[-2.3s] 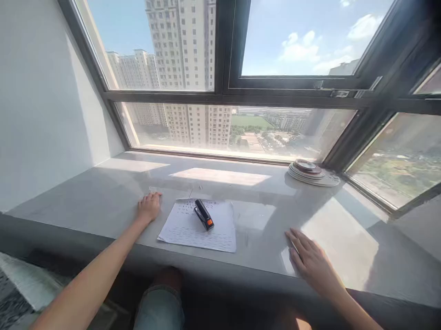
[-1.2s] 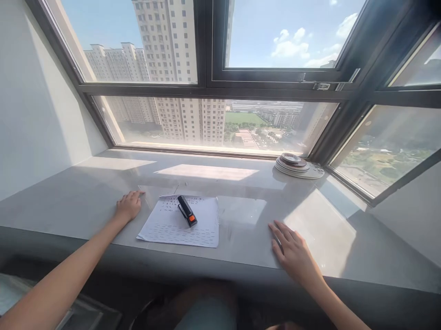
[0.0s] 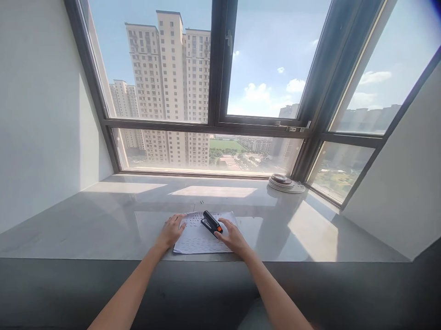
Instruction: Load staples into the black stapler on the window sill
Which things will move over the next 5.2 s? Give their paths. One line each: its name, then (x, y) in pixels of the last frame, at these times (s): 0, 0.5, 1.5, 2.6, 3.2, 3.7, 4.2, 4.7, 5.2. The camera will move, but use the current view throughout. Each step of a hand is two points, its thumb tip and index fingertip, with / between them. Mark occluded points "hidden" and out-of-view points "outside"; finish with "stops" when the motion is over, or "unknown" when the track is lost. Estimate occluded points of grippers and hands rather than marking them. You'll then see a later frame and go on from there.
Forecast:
black stapler with orange button: (212, 223) (225, 228) (228, 232) (236, 229) stops
white handwritten paper sheets: (205, 235) (219, 236) (219, 242) (231, 240) stops
left hand: (184, 222)/(187, 216) (198, 227)/(198, 219) (203, 210)/(203, 206) (218, 229)/(221, 222) (216, 223)/(220, 220) (217, 222)/(220, 220) (218, 222)/(220, 220) (208, 216)/(212, 213) (207, 216)/(212, 215)
right hand: (215, 232)/(216, 221) (234, 233)/(234, 236) (240, 242)/(235, 227) (249, 233)/(243, 222) (251, 226)/(245, 226) (250, 225)/(243, 224) (245, 231)/(242, 223) (246, 238)/(242, 228) (245, 235)/(241, 227)

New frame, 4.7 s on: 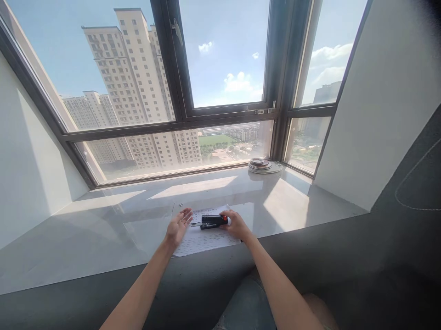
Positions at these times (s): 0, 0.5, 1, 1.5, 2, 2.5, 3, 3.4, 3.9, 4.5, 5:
small silver staple strip: (181, 205) (181, 205) (181, 205) (181, 205) (181, 205) (181, 205) (181, 205) (181, 205) (181, 205) (179, 207) (168, 202)
left hand: (183, 213)/(187, 210) (183, 214)/(191, 212) (188, 213)/(199, 217) (192, 216)/(197, 213) (193, 221)/(195, 213) (189, 219)/(188, 211) (204, 249)/(200, 234) (211, 249)/(207, 232) (180, 208)/(183, 204) (178, 211)/(184, 209) (169, 204)/(172, 202)
right hand: (222, 226)/(218, 218) (221, 224)/(216, 217) (224, 220)/(212, 220) (225, 222)/(213, 219) (222, 224)/(223, 220) (222, 224)/(224, 221) (219, 219)/(220, 217) (208, 255)/(204, 247) (251, 196)/(252, 197) (246, 196)/(246, 192) (224, 206)/(226, 202)

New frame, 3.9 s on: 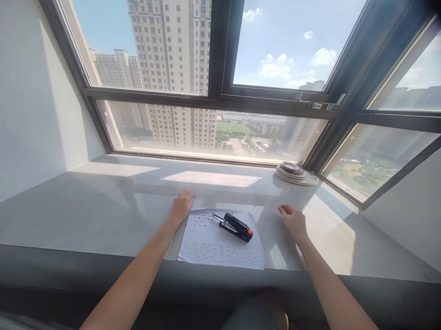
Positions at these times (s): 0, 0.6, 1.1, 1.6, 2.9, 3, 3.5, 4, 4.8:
black stapler with orange button: (237, 227) (237, 227) (237, 227) (231, 223) stops
small silver staple strip: (194, 195) (192, 197) (182, 190) (209, 207) (213, 213) (214, 214) hidden hidden hidden
left hand: (193, 199)/(197, 195) (190, 202)/(197, 200) (183, 193)/(186, 191) (208, 210)/(212, 207) (211, 211)/(213, 215) (212, 212)/(214, 215) (213, 214)/(215, 211) (216, 218)/(220, 218) (217, 221)/(221, 220)
right hand: (279, 207)/(278, 208) (270, 204)/(270, 199) (249, 214)/(251, 209) (237, 227)/(235, 214) (237, 227)/(236, 216) (237, 227)/(236, 216) (237, 227)/(236, 216) (237, 228)/(233, 218) (235, 228)/(233, 218)

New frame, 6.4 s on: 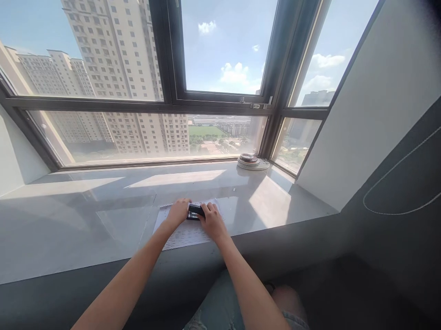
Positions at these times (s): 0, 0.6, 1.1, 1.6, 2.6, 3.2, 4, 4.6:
black stapler with orange button: (196, 212) (203, 213) (232, 203) (230, 203) (227, 203) (228, 206) (237, 201) (187, 206)
left hand: (186, 208)/(192, 205) (192, 205)/(199, 204) (190, 204)/(197, 200) (194, 205)/(201, 203) (215, 223)/(225, 214) (216, 224)/(224, 214) (212, 214)/(219, 206) (146, 207)/(145, 201)
right hand: (200, 215)/(200, 209) (208, 214)/(205, 208) (235, 205)/(232, 197) (229, 206)/(228, 201) (227, 206)/(222, 195) (222, 208)/(218, 201) (239, 202)/(240, 200) (187, 209)/(189, 207)

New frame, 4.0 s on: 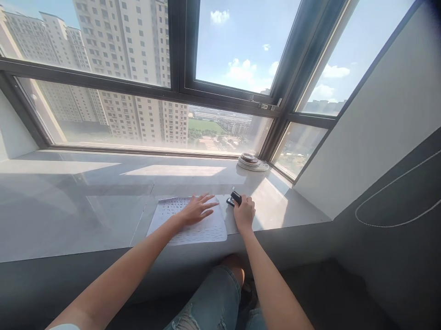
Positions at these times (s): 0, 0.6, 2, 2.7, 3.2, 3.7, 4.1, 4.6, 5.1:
black stapler with orange button: (235, 199) (186, 199) (235, 200) (235, 200) (235, 200) (232, 199) (231, 200) (212, 197) (167, 195)
white handwritten paper sheets: (189, 221) (189, 221) (189, 221) (189, 221) (189, 221) (234, 214) (231, 213) (212, 211) (166, 211)
left hand: (212, 209)/(218, 202) (142, 195)/(142, 190) (141, 195)/(141, 190) (141, 195)/(141, 190) (140, 194)/(141, 190) (140, 195)/(140, 189) (141, 196)/(141, 191) (141, 196)/(141, 191) (132, 198)/(140, 191)
right hand: (238, 200)/(239, 198) (187, 202)/(188, 200) (268, 208)/(267, 213) (268, 207)/(267, 213) (268, 207)/(266, 213) (248, 199)/(244, 198) (240, 198)/(231, 190) (226, 196)/(221, 188) (182, 193)/(177, 185)

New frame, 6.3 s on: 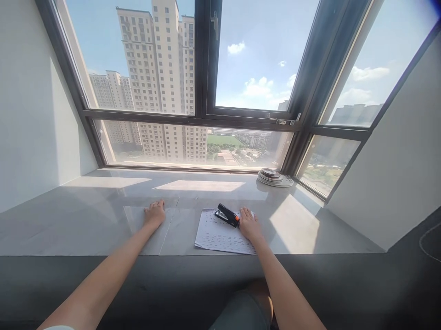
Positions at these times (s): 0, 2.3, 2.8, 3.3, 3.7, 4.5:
black stapler with orange button: (227, 215) (192, 233) stops
white handwritten paper sheets: (225, 232) (166, 260) stops
left hand: (160, 208)/(165, 206) outside outside outside/(56, 312) outside/(73, 317) outside/(77, 318)

